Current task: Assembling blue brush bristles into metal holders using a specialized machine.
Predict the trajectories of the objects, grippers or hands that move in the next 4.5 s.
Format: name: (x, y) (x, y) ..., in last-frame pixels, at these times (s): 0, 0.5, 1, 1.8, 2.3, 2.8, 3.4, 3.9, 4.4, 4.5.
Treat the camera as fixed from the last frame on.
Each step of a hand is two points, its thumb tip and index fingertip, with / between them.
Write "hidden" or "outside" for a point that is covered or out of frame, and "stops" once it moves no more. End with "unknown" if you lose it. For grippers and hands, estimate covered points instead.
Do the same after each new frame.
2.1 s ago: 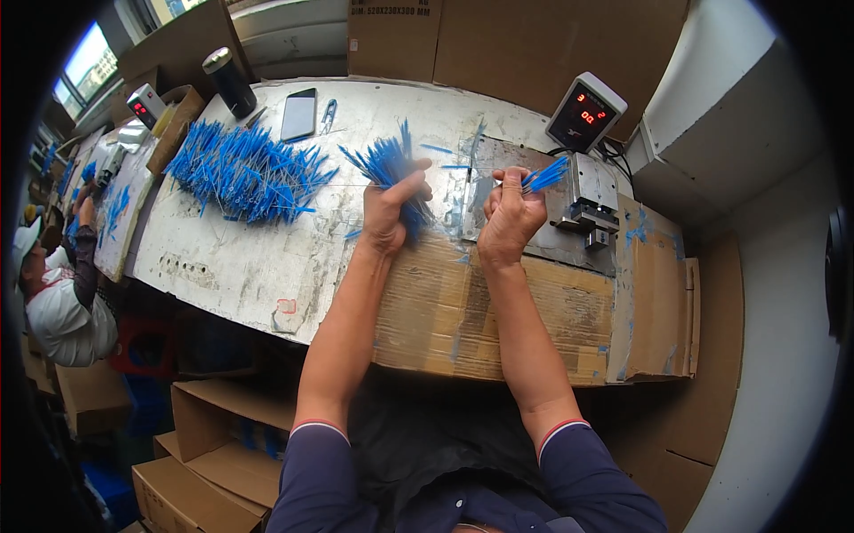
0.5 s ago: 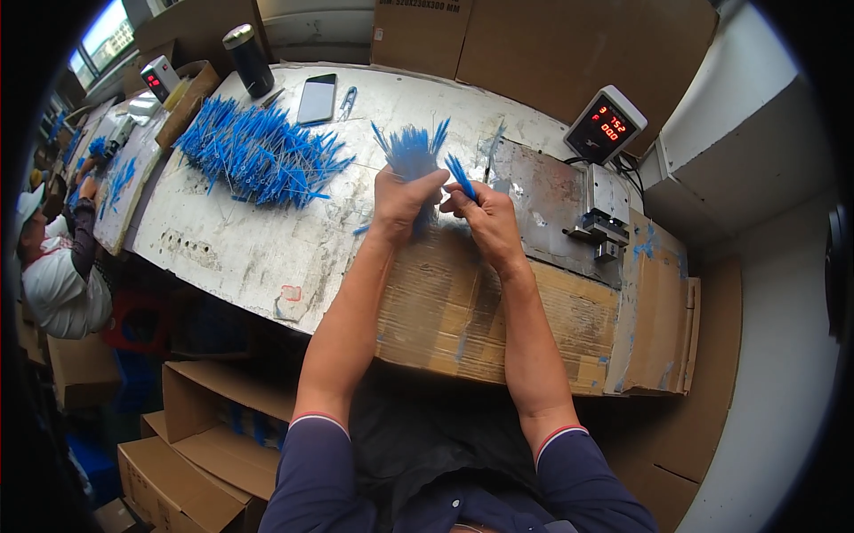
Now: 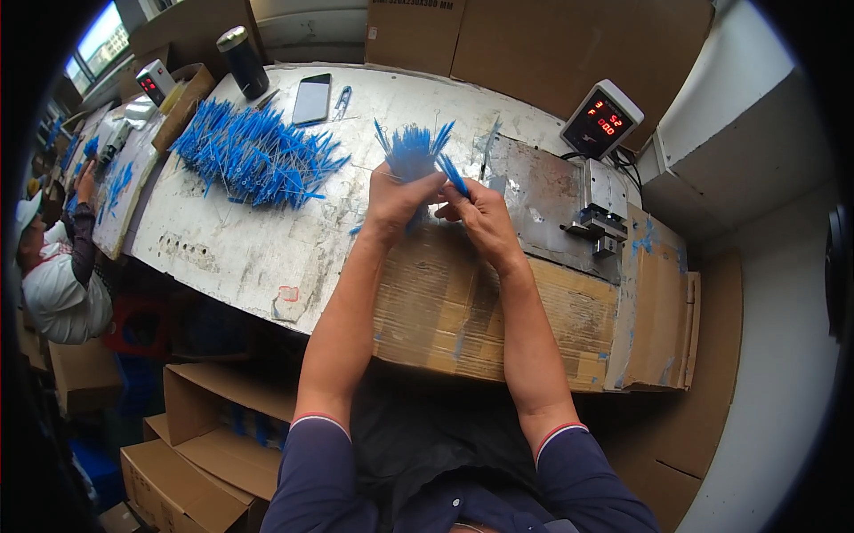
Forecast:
large bundle of blue brushes: (412, 168) (398, 164) (390, 163) (434, 185) (423, 181) (430, 187) (416, 177) (402, 170) (388, 166) (404, 170)
small bundle of blue brushes: (456, 183) (475, 176) (466, 197) (506, 178) (542, 182) (492, 182) (551, 188) (497, 191) (487, 183) (458, 189)
left hand: (442, 174)/(437, 170) (428, 166)/(423, 158) (417, 160)/(408, 153) (461, 205)/(456, 190) (451, 196)/(446, 183) (456, 206)/(455, 194) (448, 188)/(441, 178) (426, 168)/(418, 148) (416, 163)/(404, 150) (431, 171)/(421, 155)
right hand: (448, 186)/(441, 189) (450, 187)/(448, 182) (444, 193)/(440, 189) (473, 172)/(474, 171) (539, 163)/(526, 174) (460, 177)/(462, 178) (535, 166)/(533, 171) (477, 176)/(474, 180) (472, 175)/(470, 160) (454, 186)/(450, 165)

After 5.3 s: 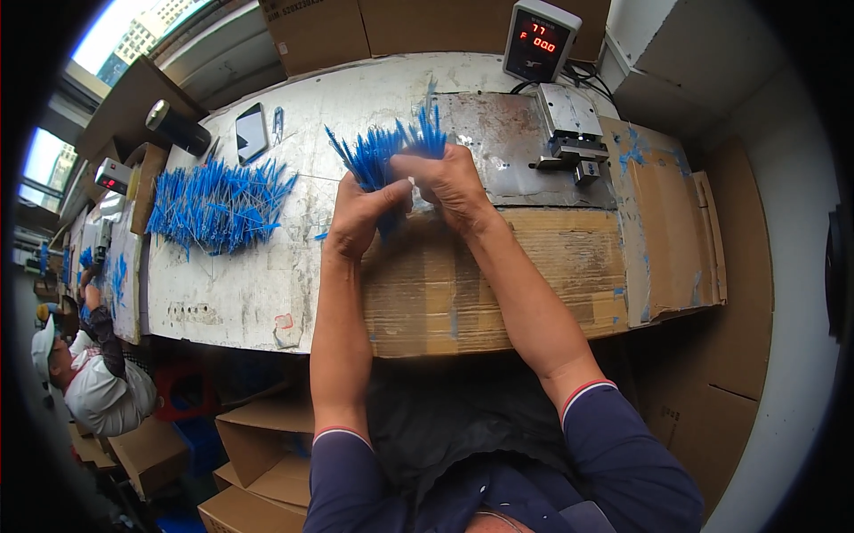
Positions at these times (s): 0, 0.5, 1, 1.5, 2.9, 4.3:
small bundle of blue brushes: (430, 145) (425, 148) (460, 138) (427, 151) (439, 148) (438, 142)
left hand: (408, 183)/(404, 167) (401, 176)/(403, 166) (389, 170)/(384, 146) (402, 184)/(407, 154) (401, 180)/(401, 169) (401, 172)/(397, 160)
right hand: (398, 160)/(402, 160) (402, 155)/(402, 161) (434, 133)/(433, 136) (399, 167)/(399, 156) (414, 156)/(410, 154) (410, 147)/(413, 151)

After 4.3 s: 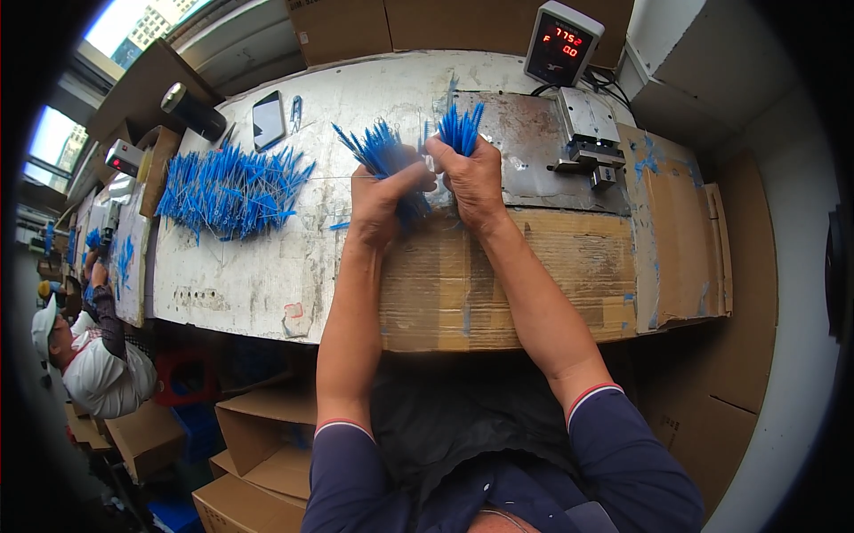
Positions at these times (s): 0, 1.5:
left hand: (421, 166)/(417, 154) (429, 183)/(426, 169)

